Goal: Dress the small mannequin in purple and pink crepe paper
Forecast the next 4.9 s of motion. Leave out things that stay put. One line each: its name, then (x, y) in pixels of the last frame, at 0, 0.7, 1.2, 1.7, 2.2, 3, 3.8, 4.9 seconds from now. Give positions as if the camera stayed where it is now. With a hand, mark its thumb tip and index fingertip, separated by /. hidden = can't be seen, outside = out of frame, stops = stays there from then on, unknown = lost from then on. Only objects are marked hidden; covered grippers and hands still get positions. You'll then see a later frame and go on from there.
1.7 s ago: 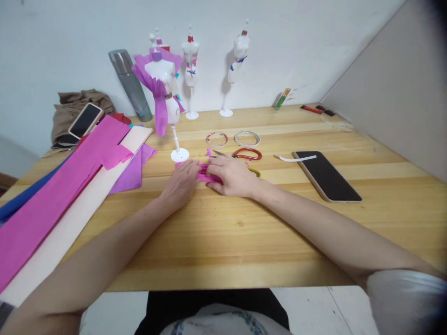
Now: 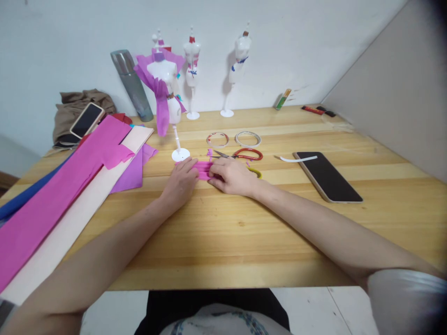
left hand: (195, 176)/(198, 180) (194, 174)/(196, 179) (193, 172)/(195, 177) (187, 168)/(189, 170) (194, 174)/(191, 179) (193, 168)/(191, 175) (192, 169)/(194, 173) (189, 171)/(189, 179)
right hand: (210, 178)/(210, 180) (210, 177)/(211, 181) (211, 175)/(212, 178) (212, 172)/(213, 176) (212, 176)/(214, 179) (214, 170)/(214, 174) (215, 169)/(212, 171) (211, 176)/(213, 176)

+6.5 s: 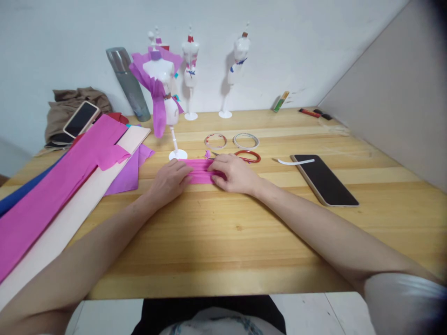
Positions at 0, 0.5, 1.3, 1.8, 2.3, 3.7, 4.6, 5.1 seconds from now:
right hand: (214, 176)/(208, 175) (206, 185)/(206, 179) (208, 180)/(211, 182) (208, 179)/(211, 180) (208, 179)/(210, 178) (211, 178)/(213, 180) (211, 175)/(216, 180) (215, 173)/(210, 176)

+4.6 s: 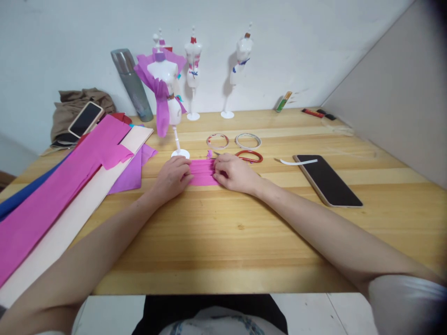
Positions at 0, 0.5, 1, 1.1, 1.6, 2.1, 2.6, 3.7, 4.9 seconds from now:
left hand: (190, 173)/(186, 179) (183, 174)/(190, 175) (196, 184)/(195, 180) (195, 182)/(194, 180) (194, 178)/(192, 181) (192, 178)/(192, 179) (192, 176)/(195, 174) (192, 174)/(196, 170) (192, 177)/(199, 169)
right hand: (213, 174)/(219, 179) (217, 173)/(213, 176) (211, 180)/(212, 183) (212, 180)/(212, 183) (212, 180)/(212, 183) (210, 179)/(209, 179) (208, 178)/(208, 177) (206, 175)/(199, 160) (215, 166)/(202, 155)

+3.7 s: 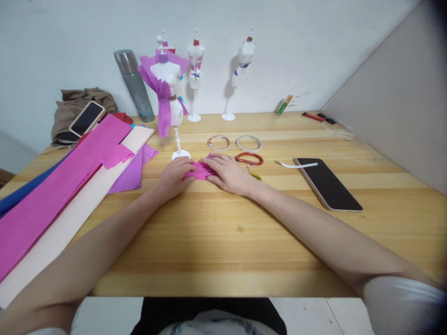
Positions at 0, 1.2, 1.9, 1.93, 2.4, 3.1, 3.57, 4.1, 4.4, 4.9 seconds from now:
left hand: (193, 175)/(196, 171) (192, 177)/(199, 170) (194, 176)/(200, 172) (194, 176)/(200, 172) (198, 180)/(201, 175) (200, 179)/(195, 182) (199, 180)/(194, 183) (199, 180)/(201, 177) stops
right hand: (206, 177)/(199, 161) (216, 167)/(203, 156) (206, 178)/(206, 172) (205, 179)/(206, 172) (206, 184)/(205, 176) (209, 181)/(209, 181) (207, 182)/(210, 184) (209, 179)/(208, 179) stops

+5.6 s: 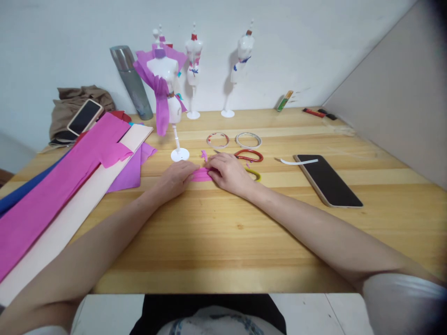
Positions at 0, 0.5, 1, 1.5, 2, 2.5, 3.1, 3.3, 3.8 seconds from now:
left hand: (193, 172)/(199, 174) (194, 172)/(194, 177) (192, 173)/(197, 173) (191, 171)/(196, 173) (194, 171)/(195, 171) (192, 168)/(194, 169) (176, 156)/(181, 156) (176, 156)/(181, 157) (194, 176)/(195, 168)
right hand: (209, 171)/(204, 171) (208, 173)/(204, 174) (209, 172)/(202, 169) (210, 170)/(202, 172) (211, 169)/(203, 171) (211, 174)/(204, 175) (217, 165)/(208, 163) (211, 171)/(207, 166) (210, 173)/(207, 169)

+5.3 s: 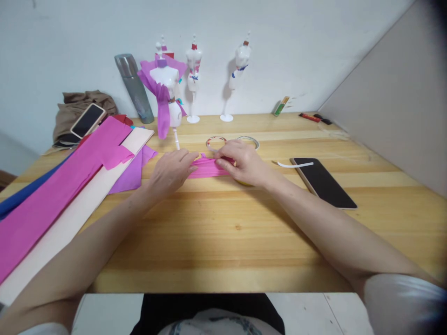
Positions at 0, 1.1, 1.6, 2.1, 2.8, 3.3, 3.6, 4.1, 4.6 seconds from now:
left hand: (195, 165)/(196, 160) (187, 162)/(188, 161) (186, 164)/(185, 159) (185, 165)/(185, 154) (185, 162)/(185, 156) (181, 155)/(184, 157) (183, 157)/(183, 159) (183, 158)/(183, 160) (186, 162)/(186, 159)
right hand: (217, 159)/(216, 166) (217, 156)/(217, 154) (217, 154)/(216, 155) (217, 156)/(216, 156) (214, 161)/(213, 155) (214, 163)/(211, 158) (214, 163)/(212, 159) (215, 163)/(212, 158) (217, 159)/(216, 155)

